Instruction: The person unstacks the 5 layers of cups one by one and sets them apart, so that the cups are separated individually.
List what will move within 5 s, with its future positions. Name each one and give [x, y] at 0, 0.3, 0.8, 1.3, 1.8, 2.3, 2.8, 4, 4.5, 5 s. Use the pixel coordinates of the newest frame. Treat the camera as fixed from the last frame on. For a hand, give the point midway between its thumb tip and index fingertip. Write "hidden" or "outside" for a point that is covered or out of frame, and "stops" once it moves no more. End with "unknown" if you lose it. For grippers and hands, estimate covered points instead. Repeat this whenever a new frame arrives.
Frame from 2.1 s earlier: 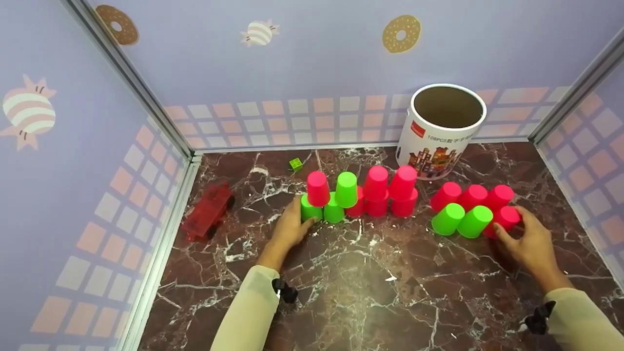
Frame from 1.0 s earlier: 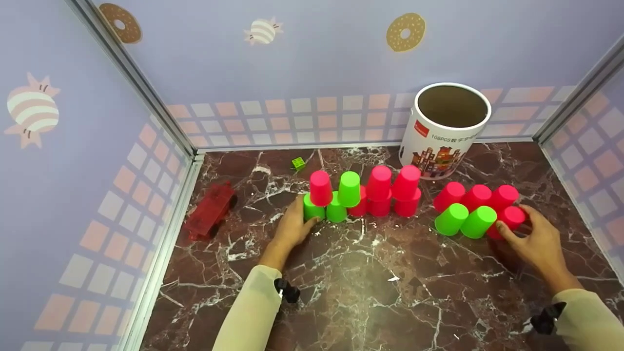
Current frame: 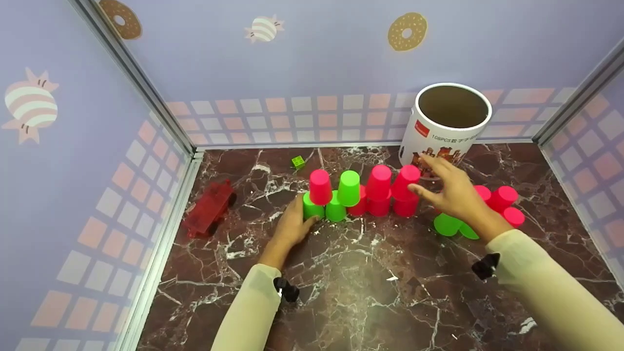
red plastic cup: [406, 181] [405, 181] [419, 182] [448, 202] [456, 228] [455, 243] stops
right hand: [412, 168] [400, 169] [414, 170] [443, 190] [453, 216] [451, 233] [451, 233] [390, 178] [376, 174] [383, 174]

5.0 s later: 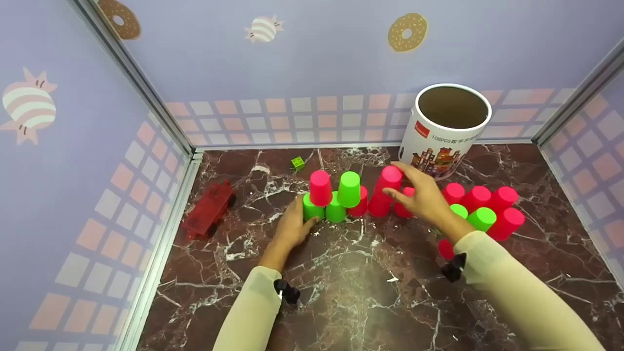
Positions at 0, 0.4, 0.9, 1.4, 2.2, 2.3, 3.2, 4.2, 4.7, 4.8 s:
red plastic cup: [388, 182] [425, 189] [474, 208] [497, 230] [487, 247] stops
green plastic cup: [349, 189] [349, 189] [349, 189] [349, 189] [349, 189] [349, 189] [349, 189] [348, 189] [364, 185] [374, 185]
right hand: [383, 174] [421, 180] [469, 198] [491, 220] [481, 240] [480, 240] [437, 200] [345, 177] [361, 175] [371, 175]

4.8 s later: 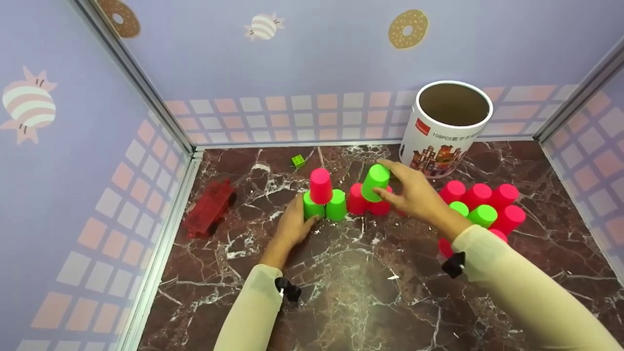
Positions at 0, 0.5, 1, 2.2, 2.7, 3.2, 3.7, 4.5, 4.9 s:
green plastic cup: [374, 182] [447, 191] [509, 211] [519, 245] stops
right hand: [371, 173] [444, 181] [504, 199] [516, 234] [476, 196] [371, 171] [323, 172] [313, 176] [314, 176]

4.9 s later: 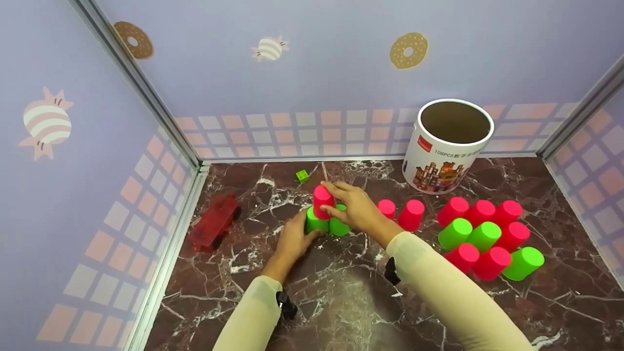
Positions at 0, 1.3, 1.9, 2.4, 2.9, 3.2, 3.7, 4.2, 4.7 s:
red plastic cup: [323, 202] [380, 215] [428, 251] [432, 263] [450, 280] [467, 292] stops
right hand: [317, 191] [376, 205] [424, 240] [429, 252] [445, 273] [459, 282] [462, 277] [434, 220] [409, 202]

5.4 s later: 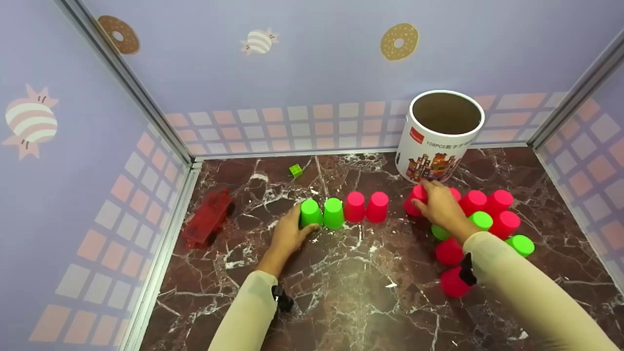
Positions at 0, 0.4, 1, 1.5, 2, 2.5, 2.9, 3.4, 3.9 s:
red plastic cup: [377, 207] [377, 207] [377, 207] [376, 207] [390, 211] [417, 223] stops
right hand: [410, 187] [413, 186] [395, 183] [369, 195] [383, 199] [410, 209] [412, 211] [400, 201] [358, 193]

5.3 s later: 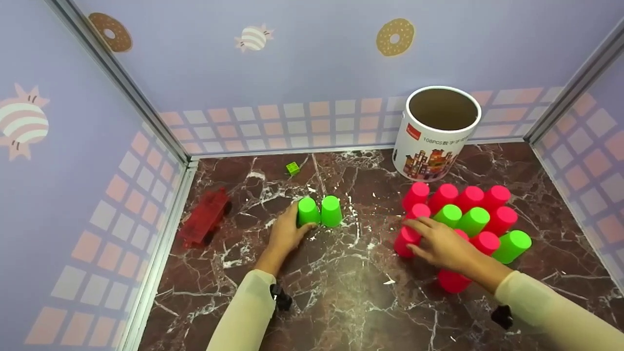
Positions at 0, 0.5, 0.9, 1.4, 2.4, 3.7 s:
red plastic cup: [407, 241] [421, 247] stops
green plastic cup: [331, 212] [331, 212] [331, 212] [331, 212] [337, 211] [379, 193]
green plastic cup: [308, 212] [308, 212] [308, 212] [308, 212] [309, 212] [355, 214]
left hand: [306, 208] [305, 208] [306, 208] [306, 208] [306, 209] [351, 212]
right hand: [401, 229] [418, 235] [411, 230] [354, 203] [329, 199] [376, 188]

